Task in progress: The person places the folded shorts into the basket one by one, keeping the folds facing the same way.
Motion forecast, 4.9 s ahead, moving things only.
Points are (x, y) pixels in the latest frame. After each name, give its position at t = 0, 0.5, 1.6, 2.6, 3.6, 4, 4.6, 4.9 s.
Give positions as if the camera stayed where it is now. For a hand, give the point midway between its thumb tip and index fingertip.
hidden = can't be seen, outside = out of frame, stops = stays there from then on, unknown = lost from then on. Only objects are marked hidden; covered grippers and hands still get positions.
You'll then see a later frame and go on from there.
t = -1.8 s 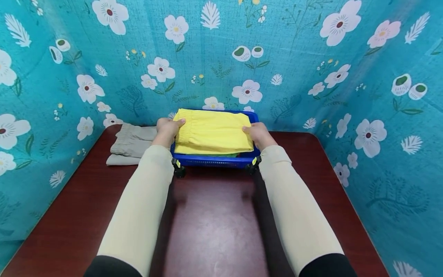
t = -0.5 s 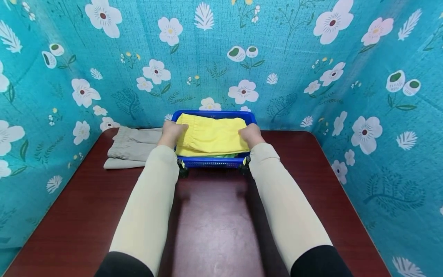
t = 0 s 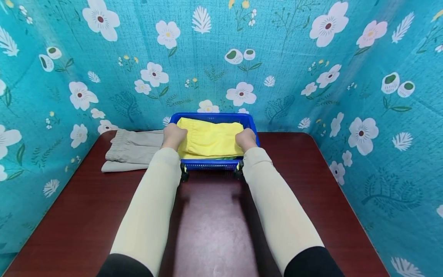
left hand: (185, 131) (186, 135) (182, 130) (194, 128) (199, 143) (190, 153) (176, 164) (171, 165)
right hand: (244, 137) (243, 142) (244, 133) (240, 131) (244, 139) (246, 145) (245, 154) (243, 157)

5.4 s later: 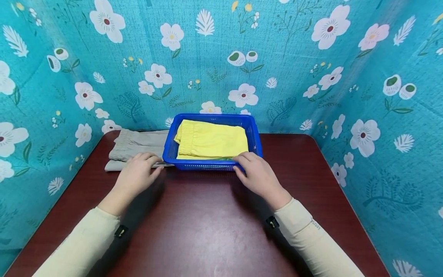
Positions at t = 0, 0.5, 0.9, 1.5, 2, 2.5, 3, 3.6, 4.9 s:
folded gray shorts: (141, 148) (141, 148) (141, 148) (141, 148) (141, 148) (144, 148) (144, 149) (143, 151) (139, 162)
left hand: (164, 164) (154, 161) (151, 158) (148, 152) (146, 149) (147, 154) (148, 156) (144, 160) (141, 171)
right hand: (236, 164) (224, 172) (210, 176) (194, 179) (186, 181) (183, 183) (179, 183) (175, 185) (163, 183)

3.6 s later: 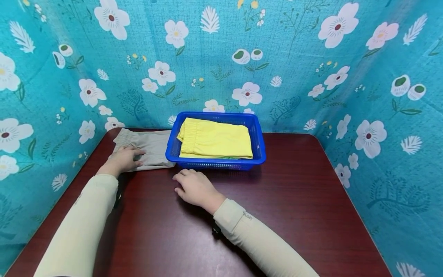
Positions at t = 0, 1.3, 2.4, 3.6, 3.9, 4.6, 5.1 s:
folded gray shorts: (146, 149) (143, 160) (140, 167) (139, 182) (139, 185) (143, 190) (149, 196)
left hand: (147, 158) (143, 169) (140, 178) (136, 194) (136, 197) (139, 204) (145, 209)
right hand: (178, 184) (166, 181) (163, 184) (161, 200) (161, 203) (165, 209) (172, 216)

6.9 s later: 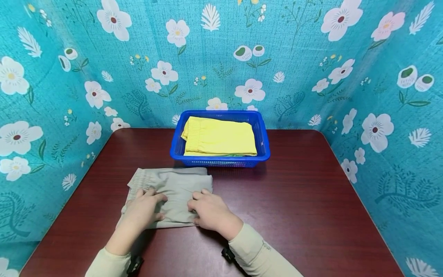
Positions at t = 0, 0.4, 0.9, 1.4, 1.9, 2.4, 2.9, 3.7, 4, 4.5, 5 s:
folded gray shorts: (170, 196) (174, 197) (178, 197) (181, 197) (183, 198) (188, 197) (191, 197) (196, 197) (199, 197) (203, 198) (207, 197)
left hand: (169, 208) (173, 209) (177, 209) (180, 209) (184, 209) (187, 209) (191, 210) (196, 210) (198, 210) (203, 210) (207, 210)
right hand: (196, 217) (200, 218) (205, 218) (208, 219) (211, 220) (216, 220) (220, 221) (224, 220) (227, 220) (232, 220) (236, 220)

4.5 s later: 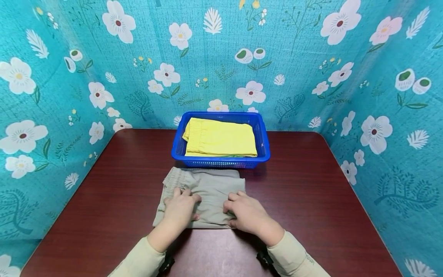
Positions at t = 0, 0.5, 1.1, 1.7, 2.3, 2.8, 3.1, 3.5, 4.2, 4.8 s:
folded gray shorts: (204, 198) (208, 197) (212, 197) (216, 197) stops
left hand: (203, 210) (208, 210) (212, 210) (217, 211) (220, 212) (212, 201) (205, 194) (197, 189) (193, 186) (188, 183)
right hand: (232, 220) (236, 220) (241, 219) (247, 219) (249, 219) (246, 210) (249, 203) (253, 199) (259, 192) (261, 196)

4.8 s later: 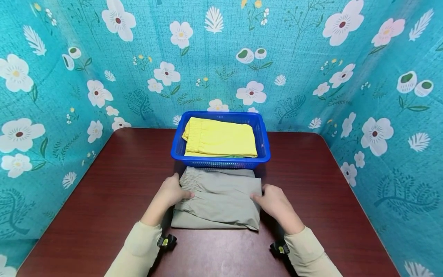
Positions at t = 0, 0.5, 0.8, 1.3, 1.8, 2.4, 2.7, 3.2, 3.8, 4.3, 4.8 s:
left hand: (188, 184) (193, 189) (194, 185) (200, 186) (202, 186) (203, 186) (202, 186) (200, 184) stops
right hand: (261, 197) (259, 195) (261, 194) (260, 190) (262, 197) (260, 191) (258, 192) (256, 191) (257, 191) (259, 188) (261, 186)

